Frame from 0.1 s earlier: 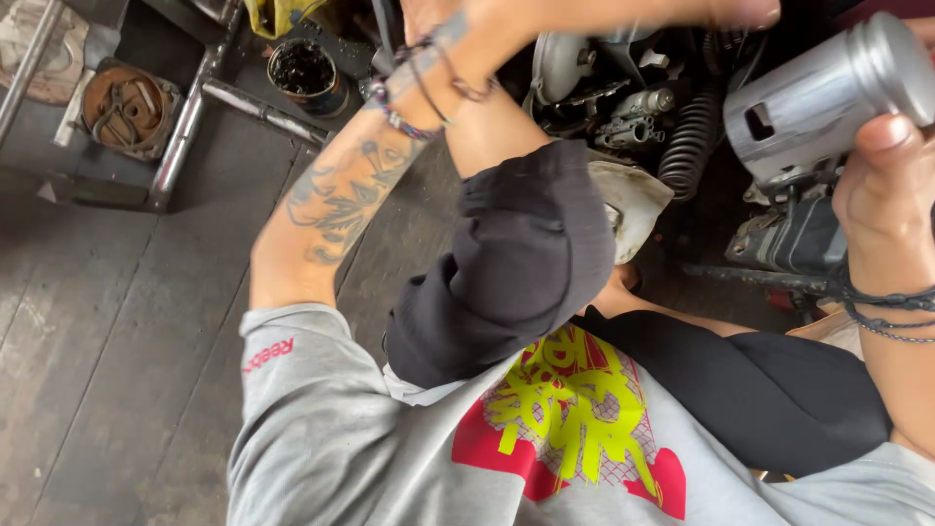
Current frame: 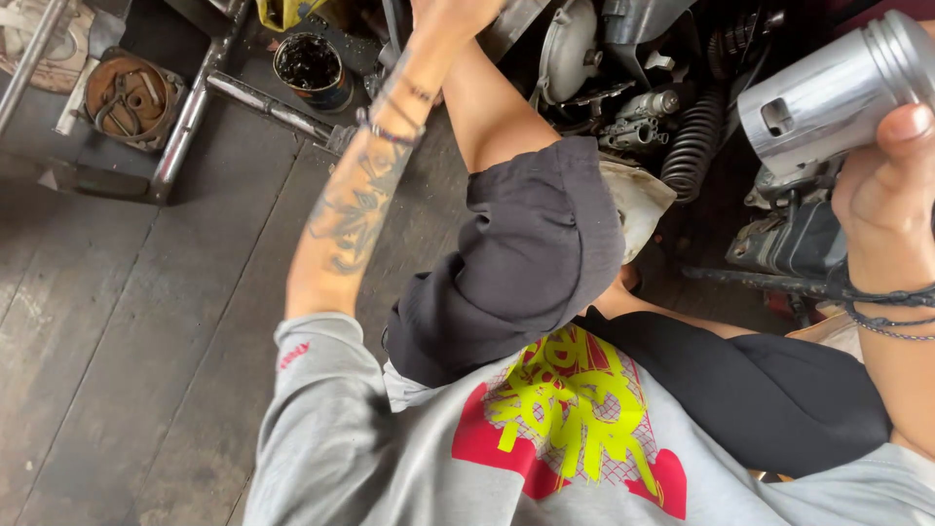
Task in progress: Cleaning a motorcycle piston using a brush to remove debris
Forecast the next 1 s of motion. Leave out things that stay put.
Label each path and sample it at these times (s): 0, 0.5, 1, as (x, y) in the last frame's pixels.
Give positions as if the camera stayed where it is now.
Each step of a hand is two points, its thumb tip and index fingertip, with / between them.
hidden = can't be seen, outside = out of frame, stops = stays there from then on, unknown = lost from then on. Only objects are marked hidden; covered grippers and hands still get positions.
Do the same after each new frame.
silver motorcycle piston: (836, 94) (795, 108) (827, 147)
left hand: (469, 161)/(491, 191) (397, 72)/(438, 40) (359, 153)/(369, 117)
right hand: (908, 110)/(895, 44) (821, 146)/(839, 51) (822, 188)/(877, 112)

